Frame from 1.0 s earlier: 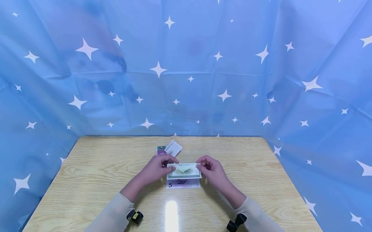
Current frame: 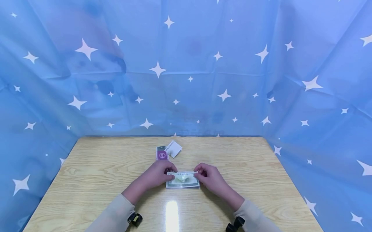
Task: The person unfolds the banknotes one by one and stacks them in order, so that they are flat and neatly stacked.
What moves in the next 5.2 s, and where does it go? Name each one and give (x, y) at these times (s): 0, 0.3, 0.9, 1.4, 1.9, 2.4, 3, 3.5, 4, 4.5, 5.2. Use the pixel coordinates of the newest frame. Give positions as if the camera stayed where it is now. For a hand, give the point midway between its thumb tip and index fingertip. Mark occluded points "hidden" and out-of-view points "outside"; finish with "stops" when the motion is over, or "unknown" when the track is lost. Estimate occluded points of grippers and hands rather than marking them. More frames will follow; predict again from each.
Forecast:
left hand: (180, 175) (180, 176) (179, 176) (178, 177) (178, 175) (173, 157) (172, 150) (172, 153) (173, 150) (175, 149) (178, 149)
right hand: (198, 174) (198, 174) (199, 175) (199, 176) (198, 174) (191, 156) (177, 147) (178, 150) (179, 150) (181, 150) (185, 148)

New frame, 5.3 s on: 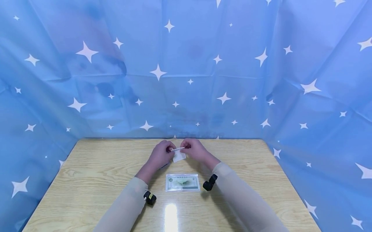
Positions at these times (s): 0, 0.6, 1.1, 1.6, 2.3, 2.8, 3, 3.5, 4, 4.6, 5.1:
white banknote: (179, 155) (183, 159) (184, 164) (185, 165) (186, 165) (187, 166) (186, 166) (182, 167) (182, 177) (183, 181) (183, 183)
left hand: (179, 151) (186, 155) (187, 159) (187, 161) (188, 162) (188, 161) (187, 161) (186, 162) (183, 171) (180, 175) (180, 177)
right hand: (185, 150) (191, 154) (192, 158) (194, 160) (195, 159) (196, 159) (196, 159) (197, 160) (197, 168) (197, 175) (197, 176)

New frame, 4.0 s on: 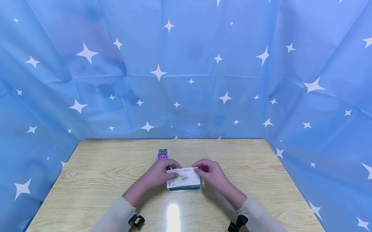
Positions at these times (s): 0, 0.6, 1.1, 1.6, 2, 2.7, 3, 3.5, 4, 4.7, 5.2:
left hand: (185, 172) (181, 176) (182, 178) (182, 179) (182, 179) (174, 164) (166, 159) (164, 155) (166, 157) (166, 158) (167, 154)
right hand: (198, 169) (199, 176) (199, 177) (198, 178) (199, 177) (193, 168) (186, 160) (173, 154) (169, 157) (170, 158) (172, 154)

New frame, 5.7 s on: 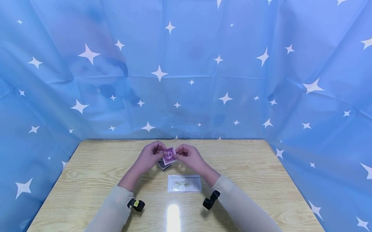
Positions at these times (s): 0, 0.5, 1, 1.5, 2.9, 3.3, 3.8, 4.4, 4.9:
magenta banknote: (169, 155) (173, 157) (179, 163) (181, 164) (184, 167) (185, 172) (185, 181) stops
left hand: (171, 152) (173, 155) (181, 164) (184, 161) (183, 165) (183, 169) (182, 177) (181, 180) (181, 180)
right hand: (179, 156) (183, 155) (185, 156) (188, 157) (201, 162) (201, 166) (200, 176) stops

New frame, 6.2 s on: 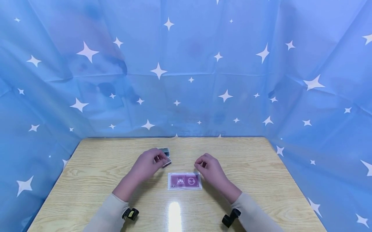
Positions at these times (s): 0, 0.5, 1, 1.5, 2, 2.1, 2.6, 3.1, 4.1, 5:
dark green banknote: (165, 151) (165, 151) (164, 153) (164, 153) (164, 152) (163, 152) (165, 150) (170, 151) (180, 162) (181, 161)
left hand: (170, 161) (163, 150) (163, 146) (165, 152) (165, 152) (164, 152) (167, 147) (171, 149) (182, 158) (184, 158)
right hand: (200, 166) (185, 151) (173, 146) (170, 151) (170, 152) (170, 152) (172, 148) (180, 150) (187, 155) (189, 157)

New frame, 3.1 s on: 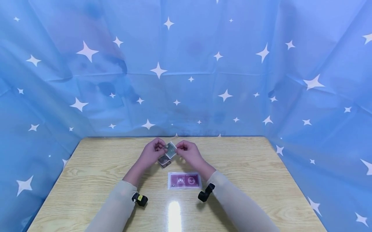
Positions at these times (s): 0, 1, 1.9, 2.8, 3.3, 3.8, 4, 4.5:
dark green banknote: (170, 150) (180, 161) (181, 160) (184, 161) (185, 163) (182, 167) (182, 168) (184, 172)
left hand: (171, 149) (182, 158) (184, 158) (184, 159) (185, 160) (186, 165) (185, 165) (181, 169)
right hand: (180, 150) (186, 155) (189, 157) (193, 156) (196, 158) (198, 161) (199, 162) (199, 167)

